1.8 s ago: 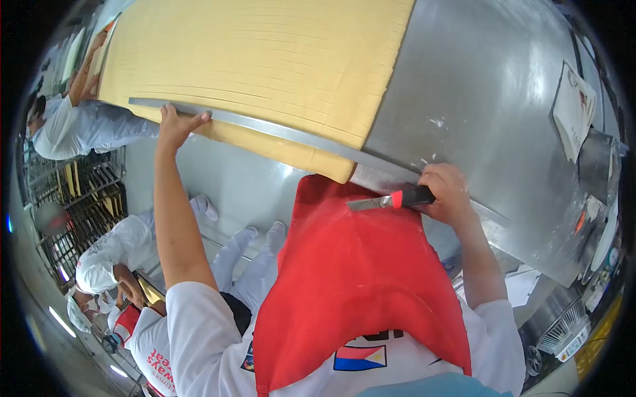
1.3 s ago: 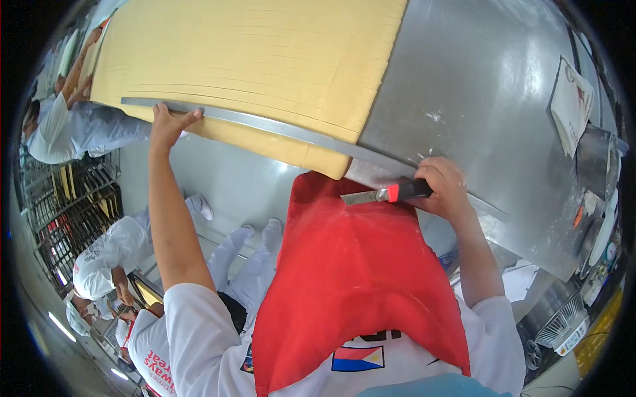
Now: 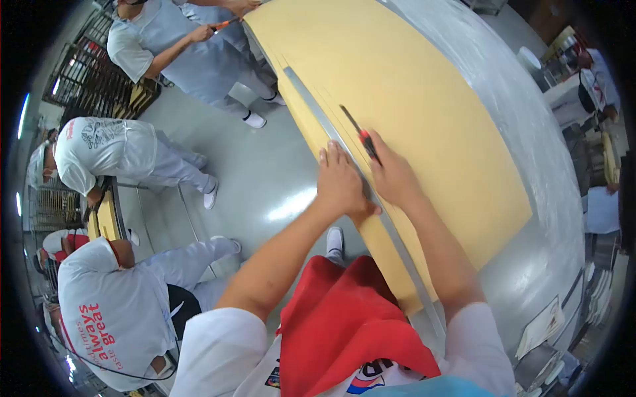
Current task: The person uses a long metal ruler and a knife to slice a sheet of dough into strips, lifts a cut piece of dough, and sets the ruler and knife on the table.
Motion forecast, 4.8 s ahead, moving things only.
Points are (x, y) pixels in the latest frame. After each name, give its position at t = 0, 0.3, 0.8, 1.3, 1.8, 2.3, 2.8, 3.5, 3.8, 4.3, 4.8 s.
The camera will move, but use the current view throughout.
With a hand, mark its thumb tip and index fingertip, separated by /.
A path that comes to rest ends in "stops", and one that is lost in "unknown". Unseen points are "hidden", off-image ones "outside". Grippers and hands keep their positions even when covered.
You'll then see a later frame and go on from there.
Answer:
long metal ruler: (386, 220) (375, 201) (369, 194) (376, 207) (408, 268) (411, 287) (418, 292) (413, 282) (395, 243) (379, 234) (379, 231)
red and black utility knife: (365, 137) (307, 80) (294, 71) (302, 83) (396, 218) (410, 270) (424, 301) (436, 331) (431, 317) (429, 325) (428, 323)
left hand: (374, 212)/(342, 151) (376, 209)/(343, 154) (376, 210)/(346, 157) (377, 210)/(345, 156) (375, 216)/(349, 164) (400, 273)/(380, 220) (411, 287)/(432, 287) (405, 285)/(422, 281) (380, 235)/(392, 220) (365, 232)/(373, 219) (366, 227)/(374, 215)
right hand: (373, 162)/(375, 131) (316, 94)/(314, 74) (306, 79)/(298, 67) (320, 92)/(315, 96) (413, 249)/(400, 217) (420, 287)/(414, 268) (448, 338)/(443, 317) (437, 345)/(447, 335) (433, 333)/(443, 326) (429, 340)/(439, 334) (427, 338)/(437, 332)

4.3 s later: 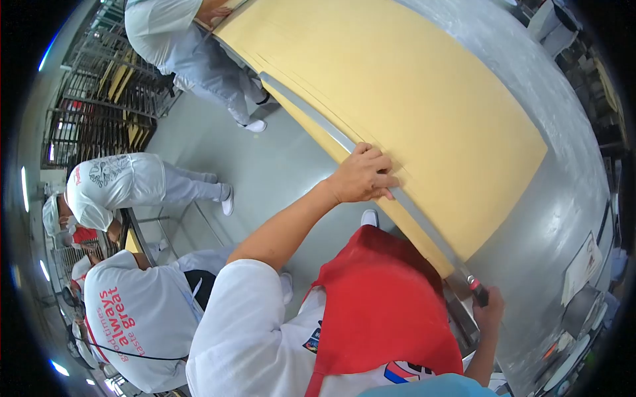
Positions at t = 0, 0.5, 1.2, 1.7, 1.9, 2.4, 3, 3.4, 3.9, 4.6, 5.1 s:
long metal ruler: (405, 201) (405, 199) (406, 201) (411, 205) (413, 209) (411, 211) (427, 236) (431, 237) (429, 235) (416, 196) (397, 172)
red and black utility knife: (474, 285) (472, 283) (470, 283) (465, 277) (463, 279) (460, 281) (457, 281) (458, 279) (458, 280) (346, 99) (292, 70)
left hand: (391, 202)/(396, 186) (390, 196)/(396, 182) (389, 199)/(395, 179) (377, 176)/(334, 126) (376, 176)/(333, 128) (371, 174)/(326, 126) (365, 172)/(327, 127) (366, 173)/(326, 126) (375, 182)/(332, 134) (405, 188)/(353, 136) (407, 186)/(360, 138)
right hand: (477, 300)/(485, 291) (474, 298)/(483, 290) (475, 298)/(482, 287) (473, 297)/(481, 284) (470, 299)/(479, 285) (463, 299)/(476, 285) (466, 298)/(475, 285) (466, 298)/(476, 285) (466, 294)/(475, 286) (364, 122)/(353, 92) (308, 80)/(297, 62)

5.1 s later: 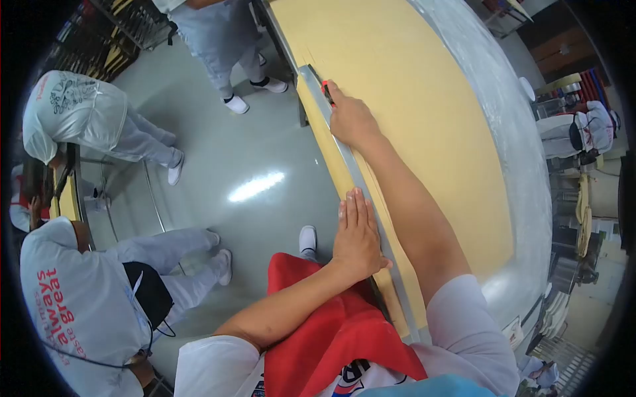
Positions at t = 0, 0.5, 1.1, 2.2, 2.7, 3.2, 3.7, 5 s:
long metal ruler: (386, 248) (383, 246) (393, 270) (401, 304) (406, 318) (406, 324) (385, 318) (379, 327)
red and black utility knife: (325, 88) (310, 70) (358, 155) (417, 313) (422, 336) (427, 356) (396, 342) (396, 358)
left hand: (388, 262)/(363, 201) (387, 260)/(362, 199) (386, 258)/(364, 199) (396, 300)/(385, 257) (404, 309)/(419, 314) (402, 316)/(411, 321) (379, 320)/(391, 317) (372, 336)/(384, 331)
right hand: (337, 110)/(333, 82) (327, 89)/(318, 79) (376, 174)/(360, 146) (421, 331)/(417, 310) (425, 352)/(426, 336) (428, 372)/(431, 357) (396, 353)/(405, 347) (391, 367)/(397, 362)

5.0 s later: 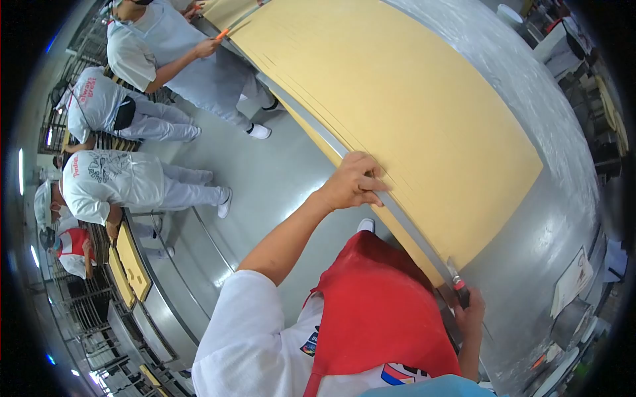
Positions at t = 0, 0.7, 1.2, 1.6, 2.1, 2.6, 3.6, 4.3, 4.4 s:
long metal ruler: (395, 208) (365, 187) (372, 191) (377, 201) (378, 211) (387, 217) (391, 215) (369, 195) (371, 198)
red and black utility knife: (459, 285) (451, 282) (444, 260) (442, 254) (444, 262) (448, 255) (460, 247) stops
left hand: (377, 209)/(388, 191) (334, 167)/(294, 116) (302, 129)/(275, 96) (295, 127)/(267, 96) (292, 135)/(264, 103) (311, 149)/(279, 119) (351, 183)/(305, 133) (352, 188)/(307, 135) (354, 187)/(305, 135)
right hand: (456, 302)/(464, 291) (445, 300)/(454, 289) (443, 281)/(456, 268) (437, 278)/(454, 266) (434, 287)/(453, 275) (440, 285)/(457, 273) (449, 276)/(466, 272) stops

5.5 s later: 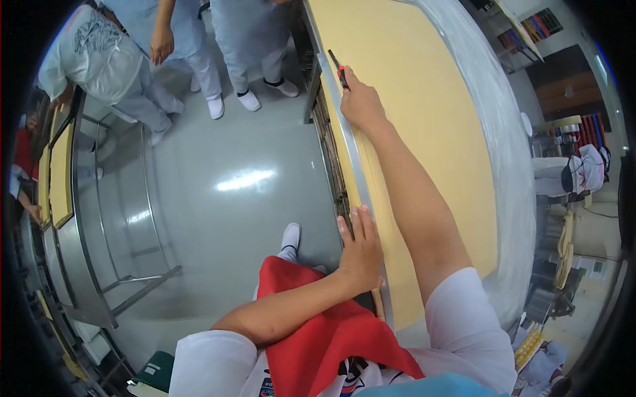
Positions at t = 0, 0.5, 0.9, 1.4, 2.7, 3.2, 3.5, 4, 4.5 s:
long metal ruler: (368, 208) (367, 205) (368, 203) (373, 215) (387, 289) (391, 310) (390, 310) (390, 312) (392, 299)
red and black utility knife: (342, 72) (337, 73) (334, 67) (347, 99) (399, 293) (403, 312) (406, 337) (407, 345) (394, 328)
cut strip of dough: hidden hidden hidden hidden (375, 300) (375, 300) (375, 300) (375, 300) (367, 247)
left hand: (379, 279)/(368, 221) (381, 278)/(369, 222) (381, 277)/(369, 221) (379, 279)/(368, 220) (378, 281)/(371, 216) (387, 305)/(383, 253) (388, 307)/(383, 257) (387, 311)/(386, 262) (399, 299)/(386, 255)
right hand: (347, 92)/(350, 68) (346, 88)/(345, 67) (348, 85)/(341, 75) (368, 124)/(356, 108) (408, 316)/(406, 290) (407, 329)/(407, 310) (411, 354)/(410, 336) (412, 362)/(411, 345) (389, 344)/(403, 338)

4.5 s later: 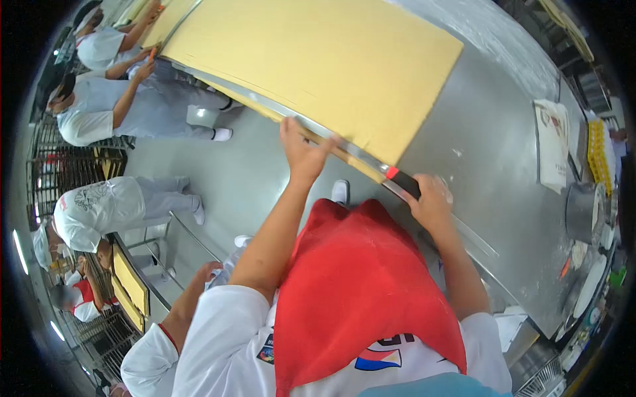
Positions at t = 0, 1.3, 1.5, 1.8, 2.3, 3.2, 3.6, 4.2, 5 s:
long metal ruler: (340, 142) (511, 165) (548, 201) (567, 247) (548, 247) (540, 253) (542, 230) (538, 247) (538, 247)
red and black utility knife: (392, 173) (490, 273) (508, 294) (515, 320) (499, 319) (552, 227) (542, 212) (538, 231) (538, 231)
cut strip of dough: (293, 126) (438, 41) (540, 48) hidden (574, 122) stops
left hand: (340, 135)/(291, 115) (538, 18)/(526, 17) unknown
right hand: (406, 195)/(415, 178) (472, 283)/(480, 285) (493, 301)/(498, 304) (504, 323)/(506, 328) (491, 322)/(493, 327) (546, 240)/(548, 243) (535, 230)/(545, 225) (480, 202)/(498, 174) (430, 257)/(428, 244)

